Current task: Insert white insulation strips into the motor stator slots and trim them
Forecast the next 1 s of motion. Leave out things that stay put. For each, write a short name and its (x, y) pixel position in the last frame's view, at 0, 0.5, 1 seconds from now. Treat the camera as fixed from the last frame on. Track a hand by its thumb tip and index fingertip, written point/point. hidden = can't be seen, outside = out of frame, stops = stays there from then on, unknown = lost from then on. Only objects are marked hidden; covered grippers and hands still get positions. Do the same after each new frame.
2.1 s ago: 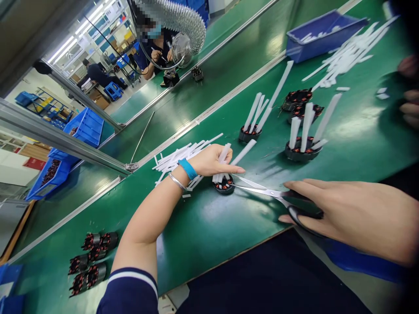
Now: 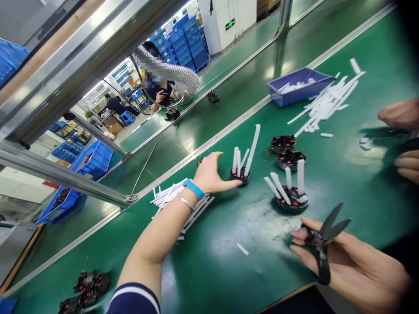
motor stator with white strips: (240, 176) (217, 221) (208, 219)
left hand: (237, 182)/(228, 160) (236, 237)/(219, 214) (228, 228)/(203, 224)

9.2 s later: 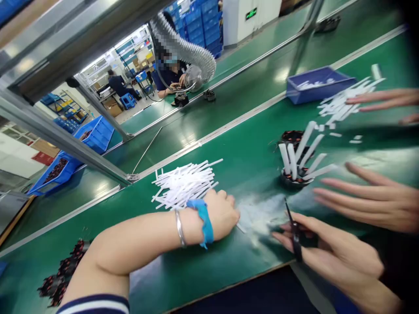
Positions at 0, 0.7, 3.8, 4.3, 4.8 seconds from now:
black-handled scissors: (294, 232) (309, 232) hidden (275, 221) (259, 206)
motor stator with white strips: hidden (220, 148) (213, 154) stops
motor stator with white strips: (295, 178) (295, 178) (295, 178) (219, 207) (219, 205)
left hand: (223, 217)/(224, 211) (224, 155)/(223, 145) (212, 173)/(198, 183) (244, 196)/(223, 197) (244, 188)/(220, 189)
right hand: (279, 230)/(278, 215) (288, 227)/(298, 213) unknown

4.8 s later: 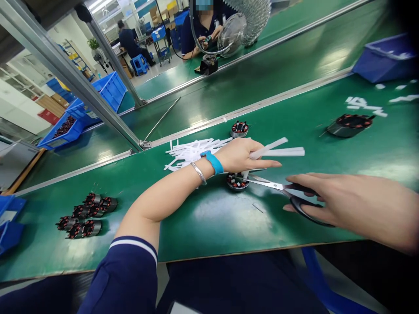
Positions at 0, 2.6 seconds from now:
black-handled scissors: (284, 188) (343, 155)
motor stator with white strips: (237, 181) (247, 126)
left hand: (282, 166)/(250, 164) (250, 128)/(256, 112)
right hand: (288, 199)/(291, 189) (297, 159)/(302, 139)

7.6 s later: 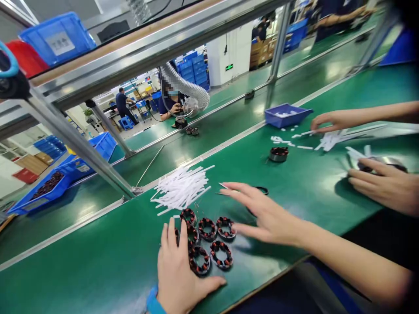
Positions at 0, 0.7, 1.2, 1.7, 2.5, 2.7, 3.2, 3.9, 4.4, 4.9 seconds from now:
black-handled scissors: (252, 192) (255, 169) (268, 171) (223, 189) (221, 197) stops
bunch of copper-wound stators: (206, 242) (241, 210) (251, 169) (254, 165) stops
copper-wound motor stator: hidden hidden hidden hidden (192, 243) (189, 235) (174, 221) (193, 235) (196, 242) (194, 240)
white insulation strip: hidden hidden hidden hidden hidden hidden (198, 212) (199, 224) (198, 231) (196, 230)
left hand: (218, 277)/(183, 221) (272, 231)/(234, 196) (248, 179)/(231, 164) (187, 200)/(182, 186) (212, 252)/(199, 235) (181, 230)/(182, 216) (168, 219)/(175, 216) (196, 244)/(193, 224) (190, 245)/(193, 235) (189, 244)/(194, 231)
right hand: (233, 229)/(219, 191) (257, 166)/(267, 171) (281, 187)/(283, 184) (220, 197)/(236, 194) (203, 245)/(193, 244) (198, 202)/(191, 201) (195, 210)/(188, 212) (188, 230)/(197, 231) (192, 242)/(194, 242) (186, 239)/(192, 239)

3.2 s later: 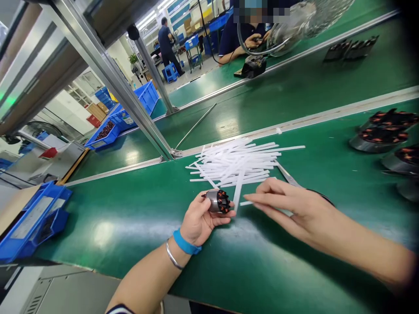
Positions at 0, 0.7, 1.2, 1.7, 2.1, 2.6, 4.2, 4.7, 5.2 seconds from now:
copper-wound motor stator: (218, 201) (241, 226) (243, 234) (241, 232) (244, 236) (241, 255) hidden hidden (205, 209)
white insulation strip: (262, 206) (258, 221) (253, 227) (251, 225) (262, 228) (262, 242) hidden hidden (228, 205)
left hand: (211, 199)/(218, 195) (243, 237)/(240, 210) (233, 233)/(239, 223) (232, 231)/(242, 219) (227, 240)/(240, 233) (229, 254)/(231, 239) unknown
right hand: (259, 203)/(242, 199) (239, 220)/(249, 224) (238, 233)/(240, 233) (233, 229)/(240, 230) (242, 232)/(254, 238) (240, 248)/(262, 252) unknown

